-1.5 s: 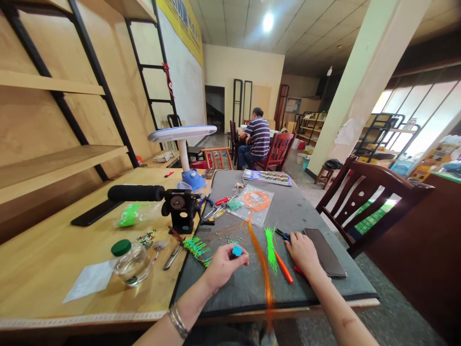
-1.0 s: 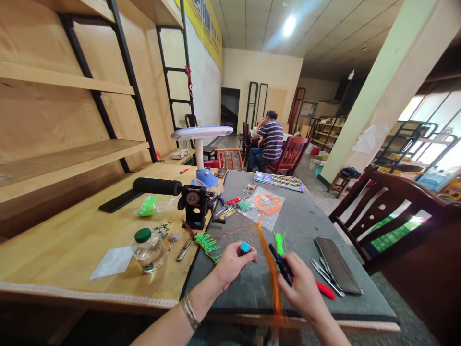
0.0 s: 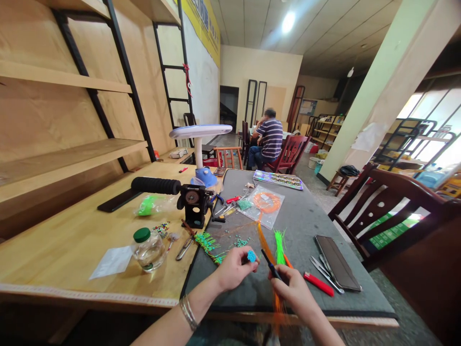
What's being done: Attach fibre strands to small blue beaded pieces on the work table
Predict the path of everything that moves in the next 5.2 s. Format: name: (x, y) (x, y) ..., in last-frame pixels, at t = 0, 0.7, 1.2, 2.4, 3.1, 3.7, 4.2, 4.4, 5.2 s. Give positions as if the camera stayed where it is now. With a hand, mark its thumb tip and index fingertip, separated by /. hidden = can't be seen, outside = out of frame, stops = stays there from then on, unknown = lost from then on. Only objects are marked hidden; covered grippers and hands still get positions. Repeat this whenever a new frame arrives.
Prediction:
blue-handled pliers: (273, 269) (271, 269) (278, 277) (297, 248) stops
red lighter: (318, 284) (318, 284) (318, 284) (318, 284) (318, 284) (318, 284) (318, 284) (318, 284) (312, 277)
metal tweezers: (328, 269) (328, 269) (328, 269) (325, 265) (265, 274) (267, 273) (296, 264) (319, 266) (325, 274)
right hand: (273, 281)/(270, 281) (266, 272)/(266, 274) (277, 285)/(274, 286) (326, 265)/(324, 266) (268, 275)/(261, 280) (267, 275)/(264, 287) (294, 266)/(292, 270) (318, 268)/(321, 269) (305, 274)/(305, 277)

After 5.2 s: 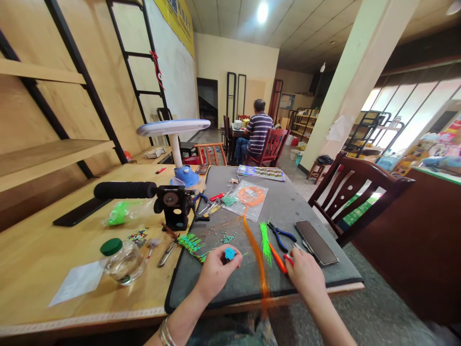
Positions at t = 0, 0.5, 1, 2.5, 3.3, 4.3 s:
red lighter: (290, 259) (279, 264) (246, 264) (247, 264) (293, 257) (294, 264)
right hand: (288, 257)/(288, 260) (277, 254)/(275, 260) (250, 248)/(245, 268) (248, 248)/(243, 269) (289, 259)/(291, 258) (247, 255)/(241, 256)

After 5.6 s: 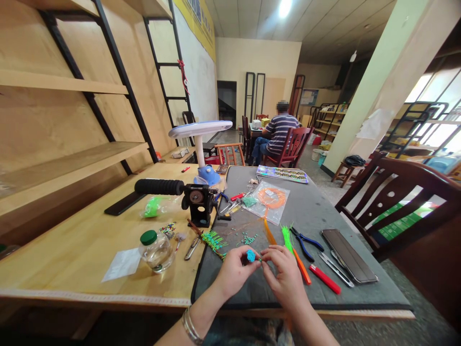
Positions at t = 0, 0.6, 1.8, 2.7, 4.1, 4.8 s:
small blue beaded piece: (250, 256) (249, 259) (245, 263) (220, 269) (270, 277) (265, 283)
left hand: (261, 264)/(261, 260) (262, 268)/(255, 269) (252, 268)/(250, 273) (220, 272)/(226, 269) (264, 280)/(267, 278) (261, 286)/(267, 285)
right hand: (264, 262)/(262, 265) (263, 265)/(259, 266) (262, 271)/(258, 271) (246, 272)/(239, 275) (301, 273)/(297, 270) (284, 289)/(273, 279)

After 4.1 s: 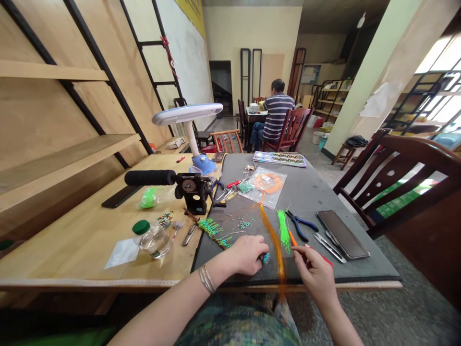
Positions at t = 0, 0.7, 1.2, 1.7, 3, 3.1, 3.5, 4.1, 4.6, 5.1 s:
small blue beaded piece: (266, 258) (260, 263) (241, 257) (239, 245) (227, 241) (235, 229) (257, 244) (247, 249) (257, 241) (243, 238)
single green fibre strand: hidden hidden hidden hidden hidden hidden hidden (285, 225) (268, 234) (255, 236)
left hand: (259, 260)/(262, 259) (256, 266)/(262, 265) (243, 263)/(249, 260) (239, 247)/(243, 249) (232, 243)/(234, 246) (238, 234)/(238, 237) (261, 247)/(261, 252) (258, 253)/(257, 258) (274, 247)/(267, 251) (259, 242)/(255, 244)
right hand: (295, 253)/(291, 250) (278, 267)/(268, 259) (280, 274)/(271, 269) (276, 265)/(268, 261) (270, 256)/(266, 257) (273, 254)/(270, 255) (286, 226)/(289, 231) (287, 221)/(288, 228) (266, 232)/(271, 239) (292, 240)/(294, 242)

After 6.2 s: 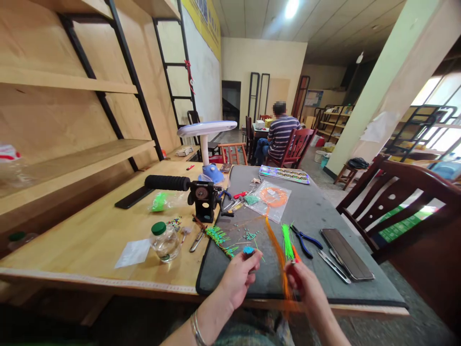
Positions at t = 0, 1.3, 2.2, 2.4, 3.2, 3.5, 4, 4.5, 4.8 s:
small blue beaded piece: (248, 251) (243, 243) (243, 242) (244, 242) (243, 241) (242, 242) (242, 243) (247, 248) (248, 249)
red lighter: (297, 269) (259, 263) (258, 262) (258, 262) (258, 262) (258, 262) (261, 264) (297, 267) (322, 258)
left hand: (263, 254)/(259, 256) (253, 243)/(255, 247) (253, 242)/(255, 247) (253, 242)/(255, 246) (254, 242)/(254, 246) (254, 242)/(254, 246) (251, 243)/(255, 248) (253, 250)/(253, 253) (254, 251)/(254, 255)
right hand: (295, 261)/(288, 272) (260, 248)/(255, 268) (261, 247)/(254, 267) (260, 246)/(255, 267) (259, 246)/(255, 267) (259, 246)/(255, 267) (261, 246)/(255, 270) (301, 254)/(289, 267) (318, 260)/(317, 266)

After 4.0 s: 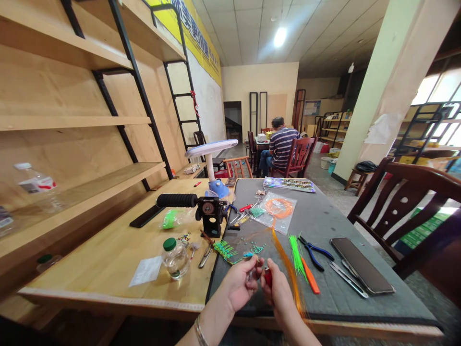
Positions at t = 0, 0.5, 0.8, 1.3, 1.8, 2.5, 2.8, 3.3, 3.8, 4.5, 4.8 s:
small blue beaded piece: (249, 256) (253, 261) (254, 262) (252, 273) (249, 278) (272, 285) (279, 291) (271, 293) (270, 292) (262, 261) (254, 258)
red lighter: (268, 277) (306, 279) (333, 269) (345, 280) stops
single green fibre strand: hidden (259, 260) (259, 263) (259, 269) (256, 272) (276, 266) (294, 289) (285, 293) (284, 290) (270, 256) (261, 251)
left hand: (257, 256)/(261, 261) (259, 263)/(260, 266) (261, 264)/(261, 268) (260, 277)/(261, 284) (259, 282)/(261, 291) (275, 290)/(282, 290) (274, 293)/(279, 297) (268, 296)/(271, 301) (266, 294)/(269, 299) (271, 270)/(268, 275) (264, 263)/(261, 266)
right hand: (268, 259)/(263, 284) (309, 265)/(299, 281) (329, 272)/(330, 278) (311, 295)/(302, 284) (291, 302)/(277, 291) (292, 303)/(280, 295) (300, 304)/(286, 295) (298, 310)/(286, 305) (285, 318)/(273, 311) (276, 292)/(274, 301) (266, 274)/(268, 289)

